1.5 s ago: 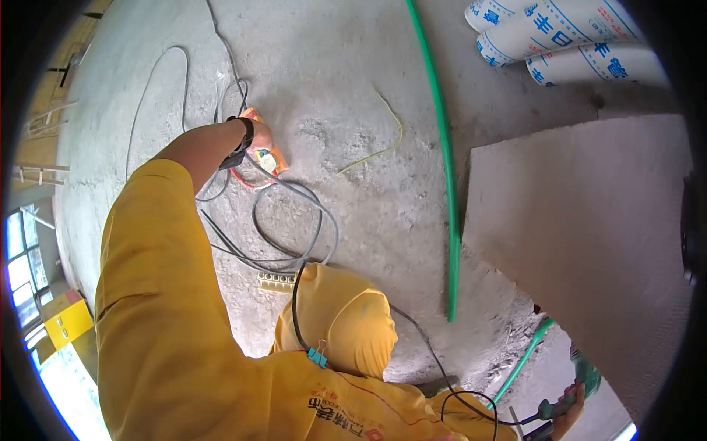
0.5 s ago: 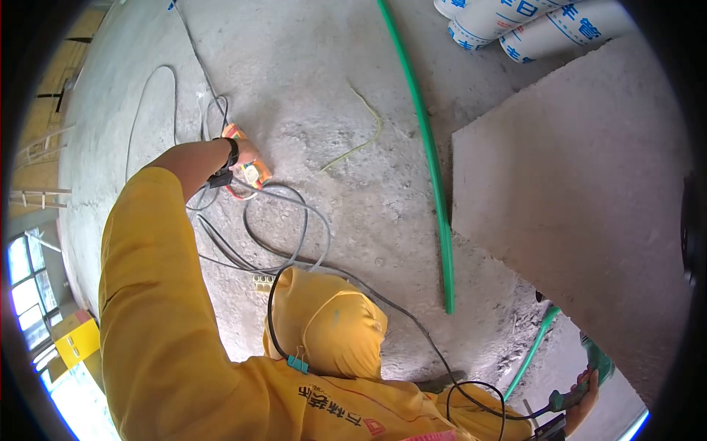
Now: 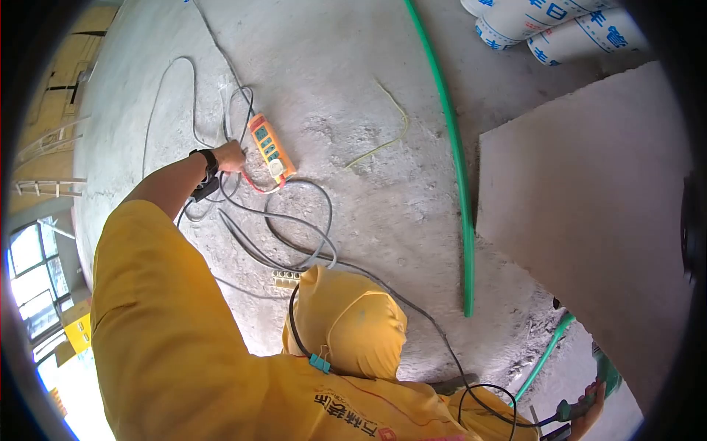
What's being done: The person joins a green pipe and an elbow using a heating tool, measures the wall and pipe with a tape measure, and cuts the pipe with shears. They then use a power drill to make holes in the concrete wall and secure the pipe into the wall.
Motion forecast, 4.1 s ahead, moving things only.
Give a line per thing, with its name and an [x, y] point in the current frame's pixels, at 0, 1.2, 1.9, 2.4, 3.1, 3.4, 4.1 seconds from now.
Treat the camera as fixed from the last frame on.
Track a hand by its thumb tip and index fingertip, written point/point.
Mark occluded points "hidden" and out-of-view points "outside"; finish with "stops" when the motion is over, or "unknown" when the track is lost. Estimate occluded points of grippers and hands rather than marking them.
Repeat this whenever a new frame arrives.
green power drill: [604, 375] [578, 409] [585, 399] [601, 373] [591, 378] [591, 384] [581, 356]
left hand: [242, 169]/[235, 171] [248, 145]/[248, 147] [254, 141]/[260, 134] [497, 389]/[494, 358] [563, 303]/[562, 293] [578, 307]/[578, 307] [548, 267]/[556, 248]
right hand: [605, 383]/[596, 388] [599, 395]/[592, 396] [602, 387]/[596, 386] [582, 395]/[592, 385] [575, 395]/[579, 382] [568, 406]/[580, 392] [556, 383]/[570, 375]

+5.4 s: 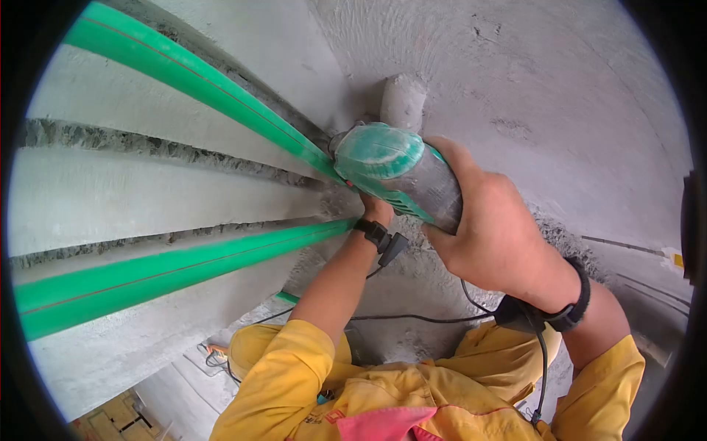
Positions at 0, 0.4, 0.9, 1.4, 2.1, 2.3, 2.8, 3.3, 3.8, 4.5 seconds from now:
green power drill: [392, 171] [451, 269] [430, 243] [410, 221] [323, 106] [314, 110] [482, 228] [462, 207] [445, 182] [462, 253]
left hand: [387, 165]/[386, 156] [400, 229]/[396, 215] [395, 214]/[393, 208] [388, 199]/[388, 198] [384, 146]/[387, 152] [388, 150]/[387, 157] [406, 200]/[401, 193] [385, 194]/[377, 182] [381, 173]/[385, 165] [398, 207]/[391, 194]
right hand: [441, 224]/[435, 151] [467, 319]/[495, 268] [452, 311]/[469, 255] [449, 289]/[453, 220] [379, 115]/[350, 66] [390, 119]/[370, 78] [507, 275]/[520, 227] [493, 252]/[502, 203] [489, 231]/[480, 171] [483, 305]/[503, 256]

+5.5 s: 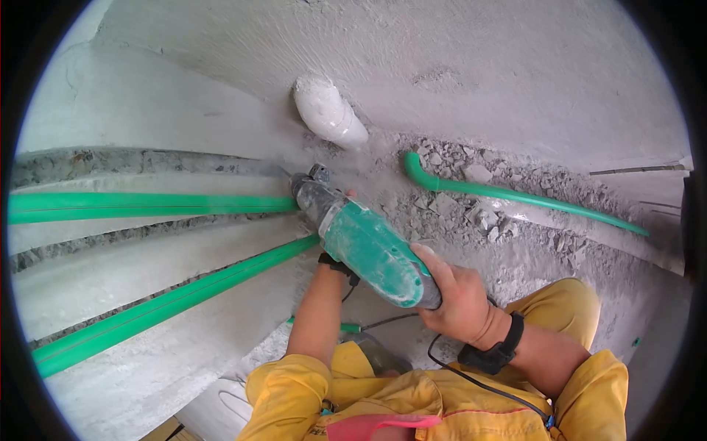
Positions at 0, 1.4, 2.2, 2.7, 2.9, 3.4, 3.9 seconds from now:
green power drill: [365, 245] [353, 255] [374, 193] [394, 186] [381, 198] [327, 165] [264, 159]
left hand: [356, 194]/[357, 197] [351, 200]/[348, 188] [351, 176]/[348, 164] [366, 197]/[354, 181] [360, 188]/[357, 175] [348, 176]/[350, 167] [339, 168]/[346, 162]
right hand: [421, 305]/[416, 241] [416, 313]/[402, 253] [447, 236]/[419, 163] [460, 224]/[434, 162] [446, 235]/[423, 171] [400, 192]/[359, 135] [318, 188]/[310, 158]

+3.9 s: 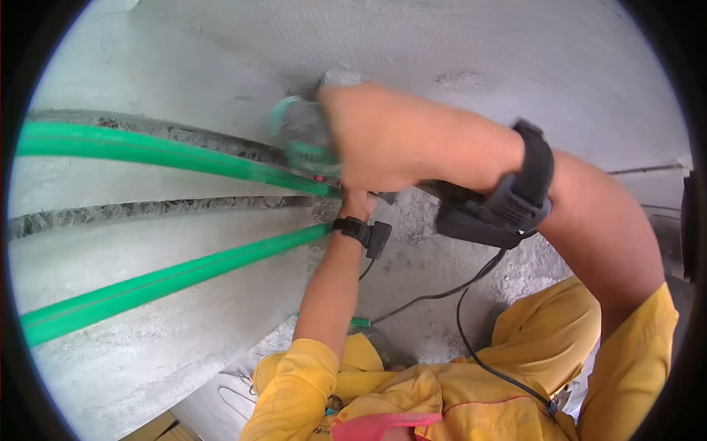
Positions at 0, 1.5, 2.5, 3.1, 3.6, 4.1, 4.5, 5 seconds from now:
green power drill: [304, 135] [440, 192] [441, 207] [460, 216] [441, 208] [440, 218] [443, 227] [412, 236]
long green pipe: [177, 155] [177, 155] [177, 155] [177, 155] [177, 155] [177, 155] [177, 155] [156, 206]
long green pipe: [182, 276] [182, 276] [182, 276] [182, 276] [182, 276] [182, 276] [182, 276] [161, 238]
left hand: [358, 160]/[364, 155] [360, 207]/[352, 208] [347, 224]/[335, 219] [362, 227]/[351, 221] [350, 221]/[338, 213] [350, 222]/[338, 212] [352, 221]/[341, 213] [341, 221]/[330, 214]
right hand: [355, 164]/[346, 138] [469, 210]/[466, 206] [459, 235]/[457, 232] [479, 239]/[471, 243] [460, 230]/[454, 236] [458, 240]/[449, 249] [459, 254]/[451, 260] [429, 267]/[430, 265]

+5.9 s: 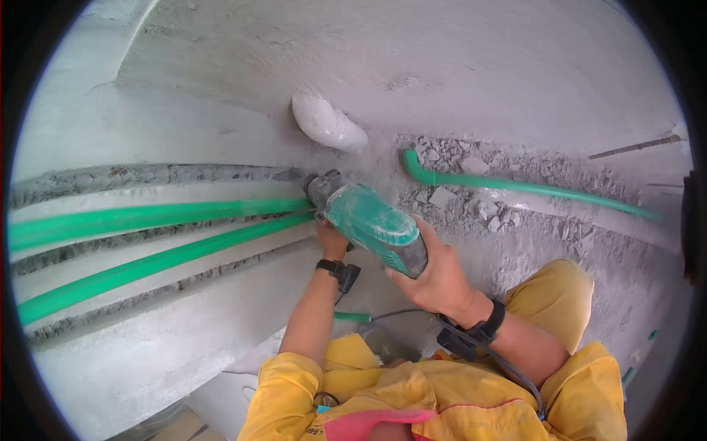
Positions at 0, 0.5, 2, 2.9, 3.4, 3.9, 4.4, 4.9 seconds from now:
green power drill: [370, 220] [284, 184] [336, 252] [383, 237] [401, 203] [410, 204] [430, 184] [420, 164]
long green pipe: [166, 215] [161, 210] [186, 241] [170, 210] [183, 215] [175, 214] [178, 203] [179, 218]
long green pipe: [171, 257] [149, 252] [184, 246] [170, 275] [186, 259] [171, 283] [177, 258] [173, 256]
left hand: [343, 213]/[335, 207] [358, 181]/[356, 177] [359, 200]/[360, 206] [360, 216]/[353, 209] [361, 216]/[357, 216] [366, 215]/[357, 211] [363, 209]/[347, 201] [358, 208]/[341, 198]
right hand: [395, 266]/[414, 212] [319, 220]/[310, 160] [387, 320]/[372, 265] [417, 285]/[427, 228] [431, 235]/[438, 206] [438, 244]/[445, 210] [457, 212]/[454, 206] [454, 178]/[450, 187]

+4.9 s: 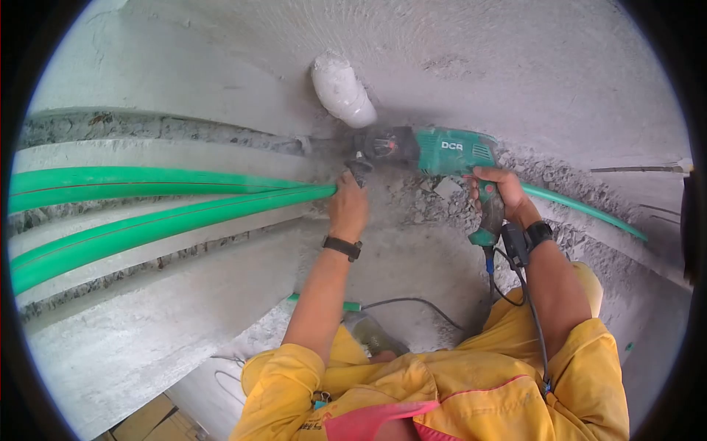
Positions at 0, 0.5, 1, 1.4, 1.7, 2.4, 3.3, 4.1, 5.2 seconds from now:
green power drill: [442, 150] [434, 159] [439, 178] [431, 154] [426, 161] [444, 181] [409, 143] [419, 213] [341, 203]
long green pipe: [166, 181] [146, 166] [156, 155] [169, 175] [171, 179] [161, 164] [244, 178] [103, 189] [174, 196]
long green pipe: [166, 223] [145, 232] [152, 210] [171, 236] [177, 239] [153, 209] [171, 199] [153, 173] [163, 219]
left hand: [364, 189]/[347, 176] [361, 201]/[341, 188] [362, 201]/[343, 189] [362, 205]/[343, 204] [356, 206]/[338, 203] [360, 219]/[344, 213] [353, 210]/[338, 211] [333, 225]/[324, 222] [345, 213]/[340, 210]
right hand: [476, 169]/[469, 178] [460, 188]/[461, 174] [470, 219]/[468, 186] [470, 185]/[461, 177] [463, 192]/[456, 187] [476, 217]/[469, 199] [450, 169]/[450, 169] [435, 253]/[438, 233] [362, 261]/[382, 198]

